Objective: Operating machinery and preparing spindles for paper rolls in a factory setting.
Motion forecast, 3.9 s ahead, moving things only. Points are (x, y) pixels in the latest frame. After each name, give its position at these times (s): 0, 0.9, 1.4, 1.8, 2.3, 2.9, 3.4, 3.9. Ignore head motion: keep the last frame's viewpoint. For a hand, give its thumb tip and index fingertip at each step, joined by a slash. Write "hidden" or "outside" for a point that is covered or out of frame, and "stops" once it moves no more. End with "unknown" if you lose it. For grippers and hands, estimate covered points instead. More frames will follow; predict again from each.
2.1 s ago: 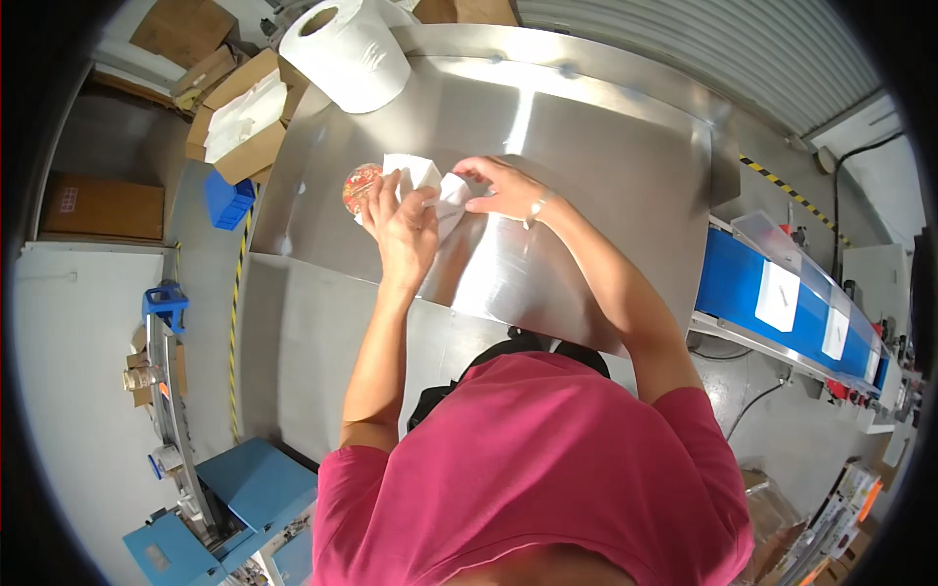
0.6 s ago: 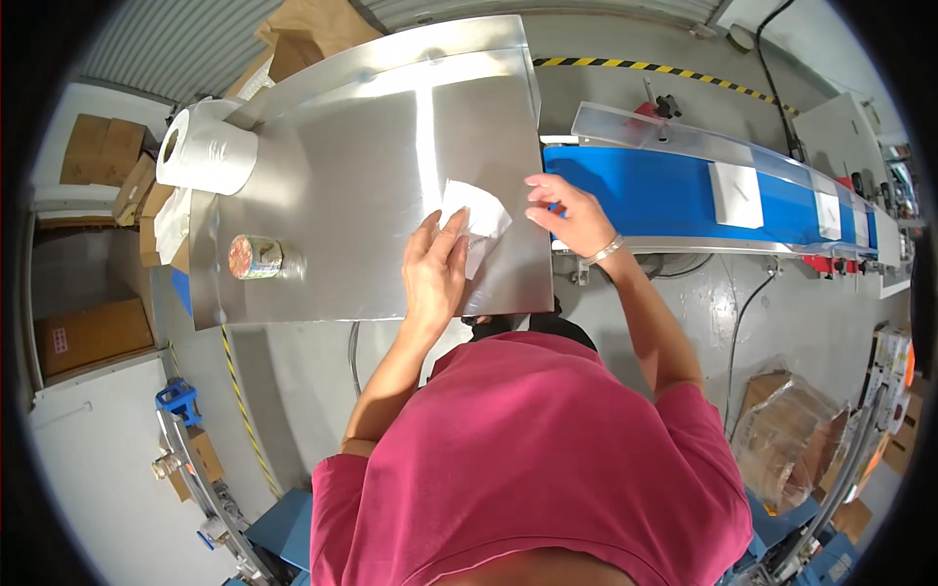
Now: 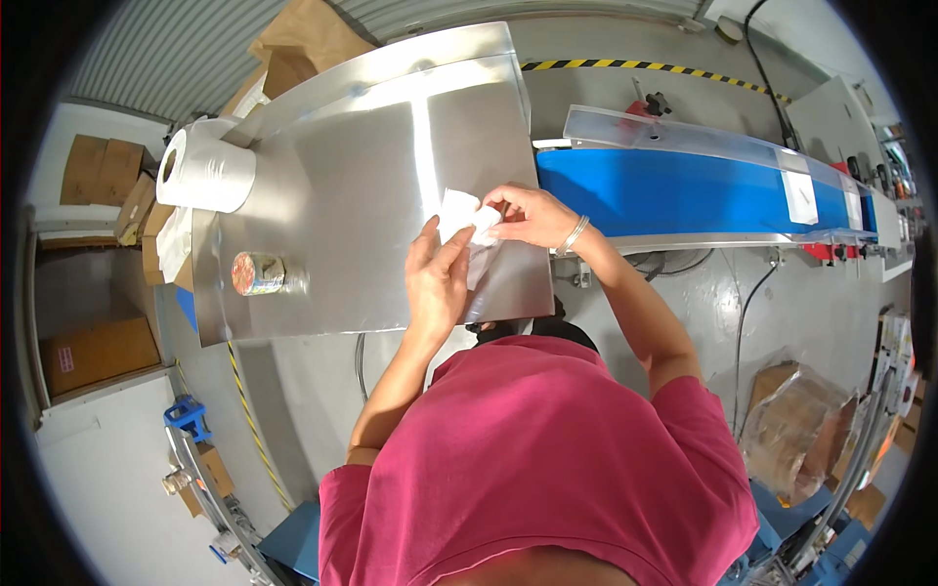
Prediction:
stack of white napkins: (487, 224) (880, 244) (880, 244) (880, 244) (880, 244) hidden hidden hidden
stack of white napkins: (459, 215) (568, 232) (696, 176) (761, 185) (761, 185) hidden hidden hidden
left hand: (466, 253)/(468, 231) (549, 231)/(554, 205) (611, 219)/(605, 202) (554, 258)/(559, 242) (555, 296)/(565, 284) (541, 282)/(558, 259) (494, 532)/(498, 526) (507, 575)/(513, 571)
right hand: (496, 233)/(489, 208) (640, 222)/(649, 172) (713, 167)/(716, 170) (726, 264)/(732, 264) (487, 379)/(492, 379) (453, 468)/(455, 463) (404, 538)/(402, 535) (394, 557)/(394, 556)

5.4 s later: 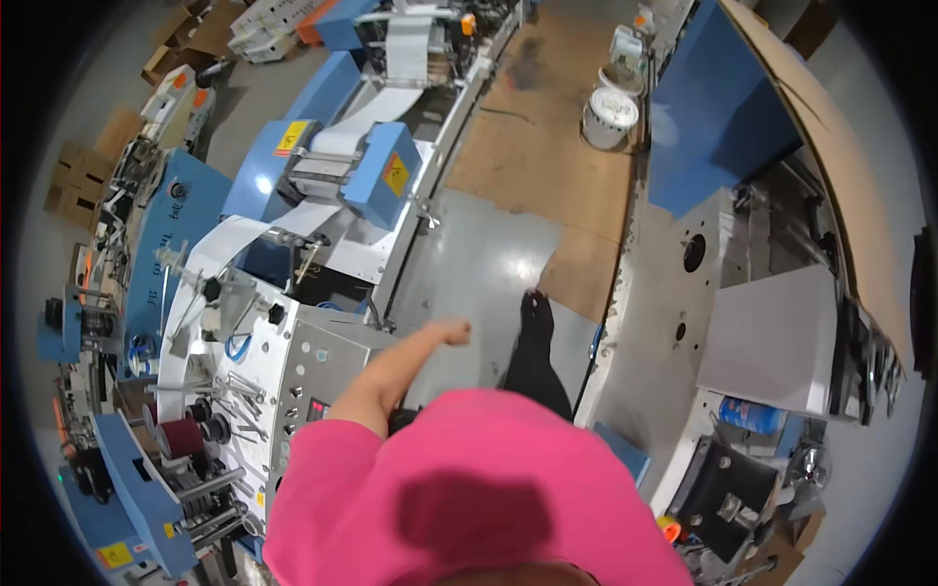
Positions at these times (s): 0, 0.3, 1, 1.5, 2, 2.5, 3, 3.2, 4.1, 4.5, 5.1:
white printed paper web: (366, 120) (366, 120) (366, 120) (366, 120) (366, 120) (366, 120) (366, 120) (379, 158) (381, 143) stops
left hand: (467, 343)/(466, 334) (433, 237)/(428, 242) (420, 113)/(422, 115) (439, 110)/(442, 119) (432, 119)/(435, 119) (428, 115)/(434, 117) (409, 105)/(420, 109) (411, 110)/(419, 114) (418, 86)/(408, 89) (414, 98)/(410, 99) (415, 100)/(412, 101)
right hand: (539, 439)/(541, 441) (610, 265)/(612, 273) (566, 154)/(567, 157) (502, 77)/(508, 79) (449, 82)/(451, 88) (415, 101)/(411, 103) (415, 103)/(410, 107) (398, 98)/(386, 99) (421, 102)/(418, 104) (415, 97)/(415, 101) (413, 98)/(419, 97)

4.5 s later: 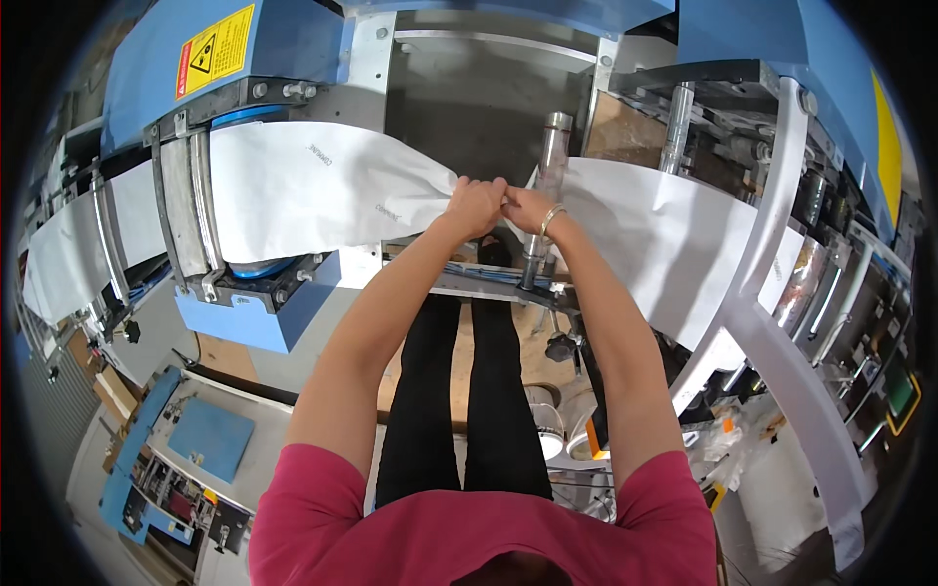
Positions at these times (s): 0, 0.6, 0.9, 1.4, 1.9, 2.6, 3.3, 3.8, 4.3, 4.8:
long white paper strip: (652, 242) (651, 239) (645, 241) (645, 239) (646, 246) (636, 246) (657, 245) (662, 225) (757, 221) (715, 359)
white printed paper web: (330, 188) (316, 195) (320, 190) (315, 203) (310, 207) (332, 206) (353, 207) (358, 192) (304, 178) (292, 148)
left hand: (498, 206)/(496, 194) (484, 217)/(482, 208) (492, 205)/(488, 198) (482, 215)/(480, 213) (470, 212)/(469, 210) (477, 246)/(487, 251) (456, 266)/(462, 264) (467, 261)/(471, 264) (408, 203)/(459, 207) (316, 208)/(332, 181)
right hand: (502, 206)/(502, 199) (497, 203)/(505, 215) (498, 186)/(508, 199) (497, 208)/(504, 218) (535, 190)/(538, 207) (459, 212)/(465, 211) (487, 216)/(496, 206) (524, 106)/(530, 104) (408, 140)/(408, 129) (485, 324)/(497, 292)

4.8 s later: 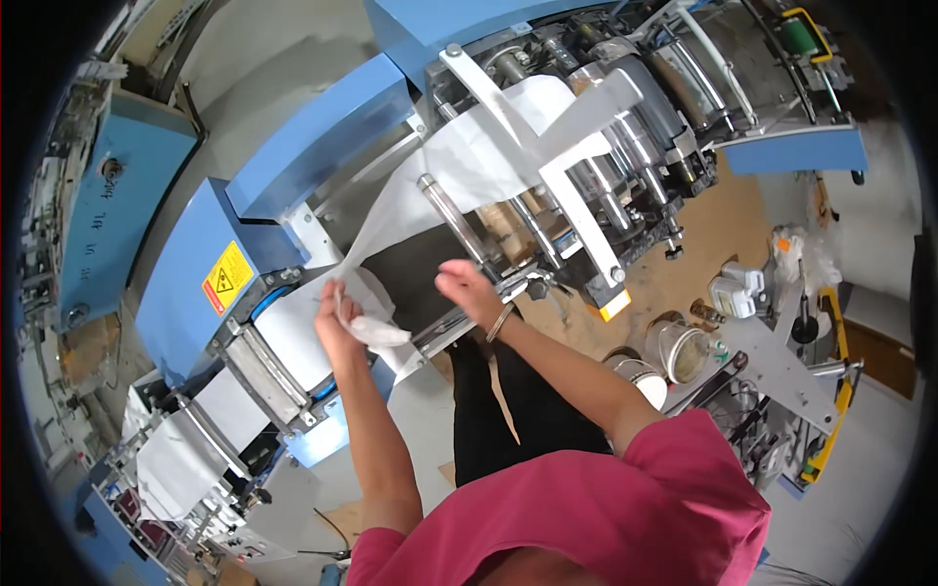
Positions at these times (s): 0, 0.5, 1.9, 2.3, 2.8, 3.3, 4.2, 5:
long white paper strip: (432, 183) (366, 416) (748, 433) (797, 387) (808, 311) (824, 298) (847, 213) (842, 244)
left hand: (333, 295)/(333, 281) outside (747, 389)/(734, 379) (715, 384)/(706, 376) (819, 298)/(816, 301) (841, 300)/(840, 290) (852, 206)/(848, 211) (835, 206)/(827, 207)
right hand: (439, 286)/(440, 273) (372, 273)/(373, 271) (782, 425)/(789, 393) (825, 390)/(831, 383) (803, 314)/(822, 305) (822, 293)/(817, 288) (855, 228)/(853, 234) (839, 252)/(843, 243)

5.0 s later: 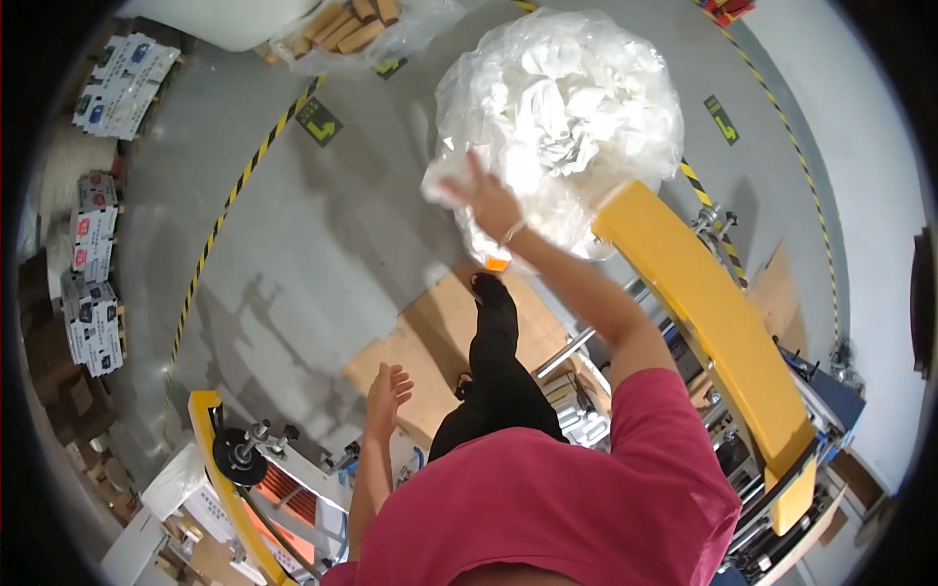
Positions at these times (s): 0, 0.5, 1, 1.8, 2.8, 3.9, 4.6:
long white paper strip: (447, 182) (571, 137) hidden hidden hidden hidden hidden
left hand: (381, 364)/(399, 365) (404, 415)/(416, 423) (433, 390)/(442, 395) (411, 500)/(413, 497) (429, 509)/(431, 506) (421, 489)/(428, 495) (411, 502)/(419, 506)
right hand: (482, 200)/(445, 182) (555, 168)/(564, 138) (593, 168)/(590, 147) (419, 313)/(417, 307) (318, 375)/(320, 368) (330, 392)/(332, 388) (341, 394)/(343, 387)

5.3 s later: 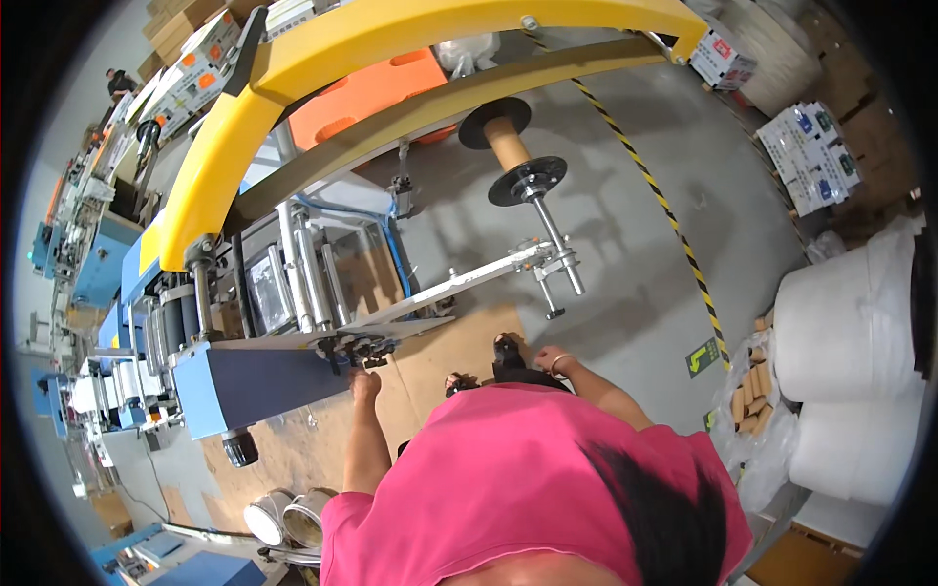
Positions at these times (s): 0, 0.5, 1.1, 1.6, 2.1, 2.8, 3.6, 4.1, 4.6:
small metal blade: hidden hidden hidden hidden hidden (292, 341) (675, 351) (716, 295) (730, 249)
left hand: (373, 375)/(353, 370) (374, 372)/(352, 367) (380, 374)/(375, 376) (385, 370)/(353, 367) (318, 350)/(324, 354) (273, 335)/(277, 339) (673, 344)/(673, 344) (725, 282)/(723, 286) (728, 212)/(722, 216)
right hand: (534, 361)/(538, 360) (536, 363)/(539, 362) (543, 360)/(545, 361) (545, 357)/(546, 357) (543, 366)/(544, 367) (533, 377)/(536, 378) (636, 369)/(636, 363) (701, 299)/(700, 296) (727, 247)/(725, 248)

